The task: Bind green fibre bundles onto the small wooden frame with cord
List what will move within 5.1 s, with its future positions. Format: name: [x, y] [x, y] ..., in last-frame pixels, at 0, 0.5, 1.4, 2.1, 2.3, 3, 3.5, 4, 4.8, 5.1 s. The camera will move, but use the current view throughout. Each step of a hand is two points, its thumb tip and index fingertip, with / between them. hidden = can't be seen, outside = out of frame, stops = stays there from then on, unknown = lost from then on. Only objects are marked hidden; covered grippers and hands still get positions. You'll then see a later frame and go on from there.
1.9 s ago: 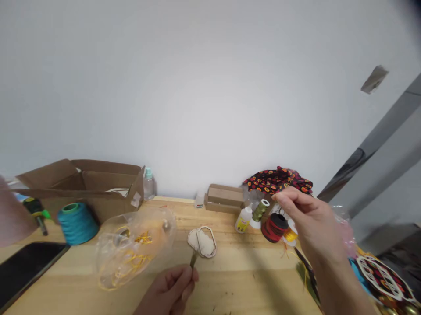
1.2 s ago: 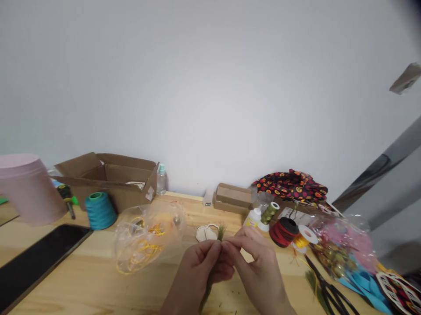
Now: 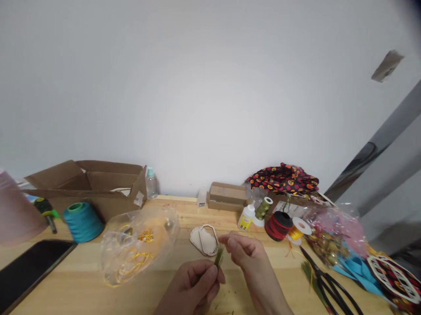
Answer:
green fibre bundle: [218, 261] [219, 263] [207, 254] [219, 249] [220, 248] [217, 251] [219, 251] [205, 239] [221, 247] [226, 240]
left hand: [220, 264]/[222, 285] [217, 267]/[220, 290] [218, 225]/[221, 238] [226, 235]/[225, 259] [226, 236]/[226, 257] [225, 238]/[228, 252] [226, 246]/[227, 261] [214, 221]/[216, 234] [230, 226]/[231, 243] [232, 232]/[225, 258]
right hand: [227, 238]/[218, 241] [232, 229]/[230, 242] [227, 230]/[226, 245] [230, 224]/[227, 237] [230, 225]/[227, 237] [244, 222]/[232, 229] [249, 215]/[247, 224] unknown

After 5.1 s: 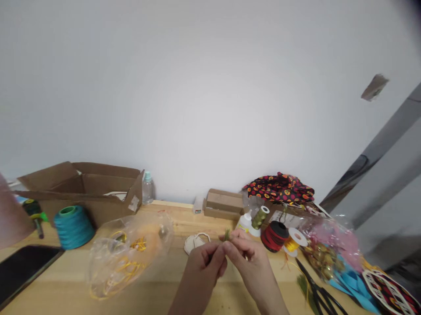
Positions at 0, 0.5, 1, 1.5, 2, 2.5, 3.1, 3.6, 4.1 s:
green fibre bundle: [223, 251] [218, 266] [214, 262] [204, 254] [209, 244] [223, 275] [240, 291] [238, 292] outside
left hand: [229, 242]/[221, 270] [227, 249]/[220, 275] [226, 237]/[231, 244] [210, 216]/[217, 215] [204, 225]/[210, 221] [204, 246]/[207, 238] [217, 259]/[218, 246] [237, 297]/outside outside
right hand: [224, 243]/[224, 262] [225, 241]/[218, 252] [233, 229]/[220, 237] [222, 244]/[199, 251] [216, 270]/[207, 275] [233, 290]/[231, 310] [252, 279]/[261, 306] [250, 287]/[248, 313] unknown

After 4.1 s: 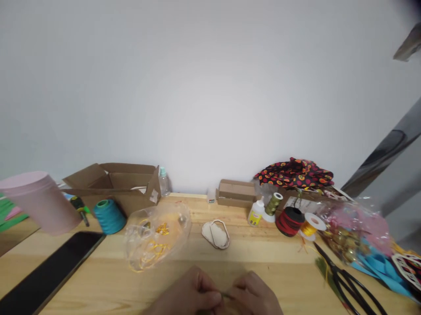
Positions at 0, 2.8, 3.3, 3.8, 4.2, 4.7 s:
green fibre bundle: [225, 297] hidden hidden [187, 295] [222, 270] [227, 252]
left hand: [224, 298]/outside [64, 267]/[39, 248] [68, 267]/[38, 251] [172, 276]/[178, 249] [226, 258]/[231, 282] [229, 247]/[229, 259]

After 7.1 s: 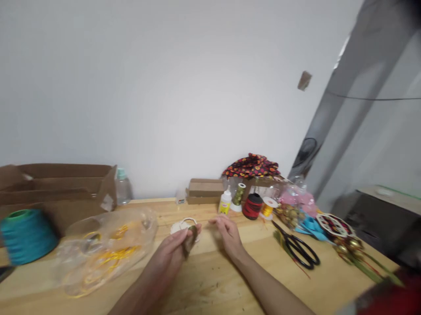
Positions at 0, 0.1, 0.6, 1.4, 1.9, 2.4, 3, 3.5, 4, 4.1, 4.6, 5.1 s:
green fibre bundle: [191, 239] [193, 237] [187, 244] [188, 250] [183, 262] [181, 264] [180, 264] hidden hidden hidden [181, 287] [177, 276]
black spool of red cord: [253, 207] [253, 207] [253, 207] [253, 207] [253, 207] [253, 207] [253, 207] [251, 206] [269, 235] [269, 238] [234, 228] [244, 209]
short piece of yellow cord: [263, 220] [263, 220] [263, 220] [263, 220] [263, 220] [269, 242] [262, 233] [252, 242] [243, 250] stops
left hand: [190, 230]/[195, 233] [194, 232]/[200, 232] [195, 234]/[199, 228] [192, 231]/[192, 235] [193, 233]/[197, 242] [195, 234]/[198, 244] [195, 234]/[198, 246] [195, 233]/[197, 246] [194, 233]/[197, 243] [194, 233]/[197, 243] [201, 245]/[206, 261] [194, 239]/[197, 254]
right hand: [218, 220]/[207, 225] [215, 225]/[204, 220] [198, 239]/[188, 238] [268, 219]/[269, 219] unknown

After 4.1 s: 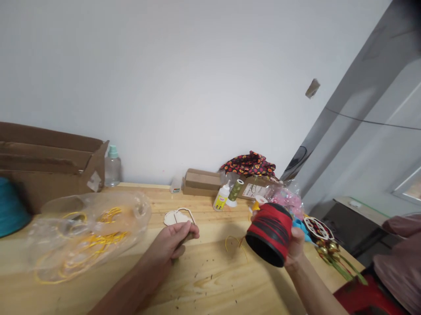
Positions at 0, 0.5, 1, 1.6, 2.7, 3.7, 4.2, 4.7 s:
green fibre bundle: hidden [179, 276] [176, 265] [166, 249] [177, 235] hidden hidden hidden
black spool of red cord: [270, 234] [238, 220] [248, 202] [249, 216] stops
left hand: [195, 222]/[196, 233] [203, 235]/[207, 252] [196, 228]/[198, 244] [184, 216]/[189, 229] [183, 217]/[185, 226] [188, 221]/[193, 230] [188, 222]/[189, 234] [189, 221]/[192, 229]
right hand: [284, 220]/[261, 209] [251, 206]/[232, 205] [261, 205]/[253, 199] [253, 211]/[255, 200] [278, 148]/[272, 151] [188, 231]/[185, 242] stops

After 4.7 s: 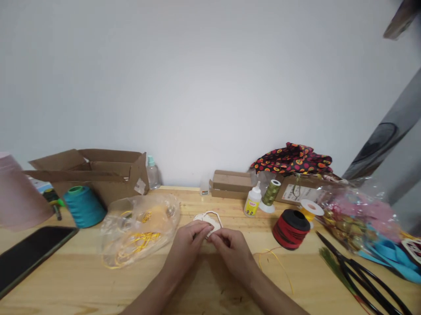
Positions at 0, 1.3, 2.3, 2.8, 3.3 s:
green fibre bundle: hidden hidden hidden [225, 179] [223, 160]
large black scissors: [355, 273] [355, 273] [356, 274] [357, 274] [407, 295]
left hand: [211, 227]/[215, 236] [190, 190]/[198, 190] [204, 159]/[211, 155] [223, 148]/[227, 148] [230, 134]/[235, 138]
right hand: [212, 235]/[207, 246] [268, 154]/[265, 159] [295, 203]/[280, 190] [370, 286]/[360, 277] [404, 296]/[387, 270]

